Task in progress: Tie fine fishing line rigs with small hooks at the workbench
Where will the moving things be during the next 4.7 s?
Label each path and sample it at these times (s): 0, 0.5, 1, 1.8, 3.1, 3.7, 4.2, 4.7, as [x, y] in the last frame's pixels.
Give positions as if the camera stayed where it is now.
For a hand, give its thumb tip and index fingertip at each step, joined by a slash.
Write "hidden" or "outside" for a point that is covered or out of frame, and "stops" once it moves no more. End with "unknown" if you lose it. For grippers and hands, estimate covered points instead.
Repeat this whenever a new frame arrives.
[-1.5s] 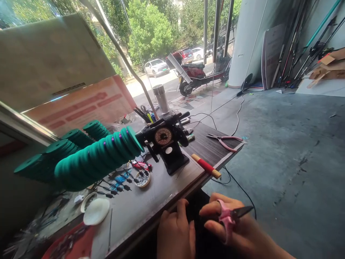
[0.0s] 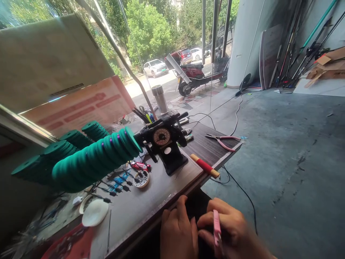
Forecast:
pink-handled scissors: [217, 232] [215, 220] [224, 203] [219, 215] [223, 206] [220, 203] [220, 204] [217, 221]
thin fishing line: [197, 215] [199, 216] [202, 217] hidden [198, 212] [196, 206] [194, 193] [191, 185]
left hand: [185, 219]/[186, 196] [186, 217]/[187, 196] [190, 223]/[190, 204] [202, 240]/[200, 206] [194, 215]/[192, 214] [192, 209]/[192, 215] [189, 195]/[194, 201] [189, 186]/[192, 192]
right hand: [202, 229]/[199, 233] [201, 218]/[199, 223] [206, 213]/[203, 211] [198, 229]/[196, 232] [201, 207]/[208, 217] [200, 199]/[207, 211] [201, 191]/[201, 198] [200, 206]/[193, 211]

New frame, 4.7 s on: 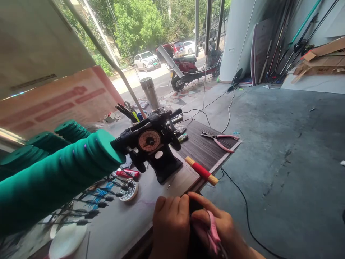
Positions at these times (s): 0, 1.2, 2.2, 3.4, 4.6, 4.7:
pink-handled scissors: [216, 240] [199, 241] [202, 236] [241, 223] [223, 222] [223, 220]
thin fishing line: [186, 196] [185, 198] [181, 205] hidden [201, 240] [204, 241]
left hand: [183, 199]/[187, 205] [182, 205]/[183, 198] [176, 212]/[180, 213] [177, 237]/[182, 221] unknown
right hand: [196, 222]/[189, 227] [198, 224]/[189, 222] [199, 228]/[200, 232] [205, 230]/[204, 236] [198, 227]/[213, 240] [198, 223]/[211, 237]

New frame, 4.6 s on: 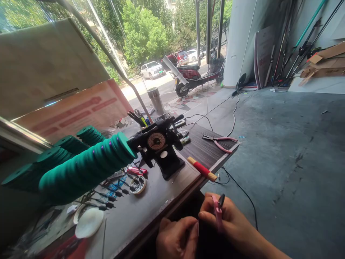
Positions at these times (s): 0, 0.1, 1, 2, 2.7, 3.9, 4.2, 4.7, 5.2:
pink-handled scissors: [219, 209] [219, 207] [202, 231] [200, 230] [210, 225] [233, 209] [243, 207] [219, 232] [217, 223]
thin fishing line: [200, 223] [202, 223] [188, 193] [184, 198] [180, 212] hidden hidden hidden hidden
right hand: [197, 211]/[211, 225] [198, 208]/[209, 222] [199, 215]/[194, 219] [198, 212]/[196, 220] [204, 241]/[222, 236] [208, 218]/[206, 223] [217, 215]/[216, 221] [202, 236]/[202, 245] [202, 219]/[205, 231]

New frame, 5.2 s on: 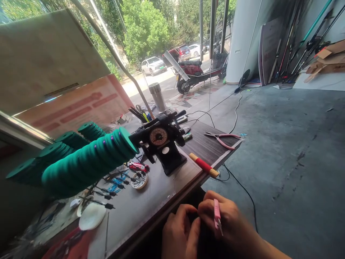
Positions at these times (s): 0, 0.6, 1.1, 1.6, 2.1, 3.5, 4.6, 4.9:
pink-handled scissors: [218, 217] [223, 203] [204, 225] [203, 226] [203, 225] [208, 227] [211, 211] [219, 221]
thin fishing line: hidden [191, 188] [189, 186] [190, 186] [186, 191] [192, 213] hidden hidden
left hand: [196, 218]/[198, 218] [186, 191]/[191, 193] [186, 189]/[190, 192] [187, 189]/[191, 192] [181, 195]/[185, 194] [190, 216]/[191, 213] [191, 228]/[190, 199] [192, 221]/[191, 202]
right hand: [203, 213]/[206, 225] [205, 192]/[200, 193] [199, 208]/[194, 217] [200, 209]/[196, 218] [200, 209]/[198, 221] [203, 232]/[216, 243] [191, 213]/[188, 217] [198, 210]/[197, 223]

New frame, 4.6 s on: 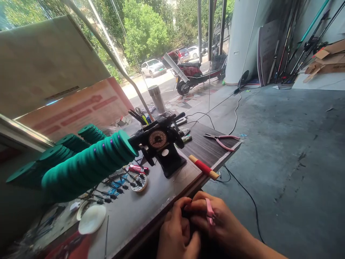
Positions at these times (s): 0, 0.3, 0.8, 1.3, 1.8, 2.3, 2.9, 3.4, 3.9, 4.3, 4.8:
pink-handled scissors: [211, 214] [219, 224] [221, 214] [215, 221] [209, 228] [209, 229] [209, 229] [222, 223] [207, 236] [209, 232] [208, 217]
thin fishing line: hidden hidden [193, 202] [191, 188] [190, 188] [186, 193] [185, 195] [185, 197] [191, 221] [191, 220] [193, 218]
left hand: [192, 231]/[190, 201] [192, 224]/[191, 205] [187, 202]/[192, 207] [185, 192]/[191, 197] [185, 192]/[190, 195] [182, 198]/[185, 196] [181, 201]/[185, 204] [182, 202]/[186, 206] [190, 220]/[190, 228] [190, 219]/[191, 226] [189, 238]/[186, 198]
right hand: [191, 216]/[188, 220] [198, 213]/[198, 226] [201, 200]/[198, 206] unknown

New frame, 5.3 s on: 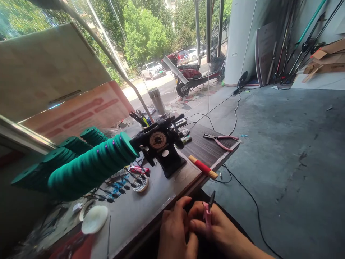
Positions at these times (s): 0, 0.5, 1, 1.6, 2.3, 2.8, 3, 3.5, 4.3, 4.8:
pink-handled scissors: [209, 212] [218, 202] [234, 214] [208, 227] [208, 227] [207, 227] [207, 227] [215, 224] [207, 232] [218, 225]
thin fishing line: [194, 215] [196, 213] [190, 190] [190, 188] [186, 194] [185, 195] [185, 194] [184, 206] [190, 218] hidden
left hand: [186, 232]/[190, 201] [192, 215]/[194, 217] [187, 191]/[191, 198] [186, 191]/[190, 194] [182, 197]/[184, 193] [180, 198]/[184, 200] [180, 199]/[184, 200] [181, 207]/[185, 210] [189, 218]/[191, 226] [187, 221]/[185, 205]
right hand: [190, 225]/[193, 228] [198, 211]/[207, 217] [206, 203]/[205, 206] [200, 210]/[196, 214] [202, 209]/[199, 216] [202, 210]/[200, 218] [202, 210]/[199, 218] [199, 238]/[217, 233] [206, 242]/[217, 249] [200, 225]/[208, 235]

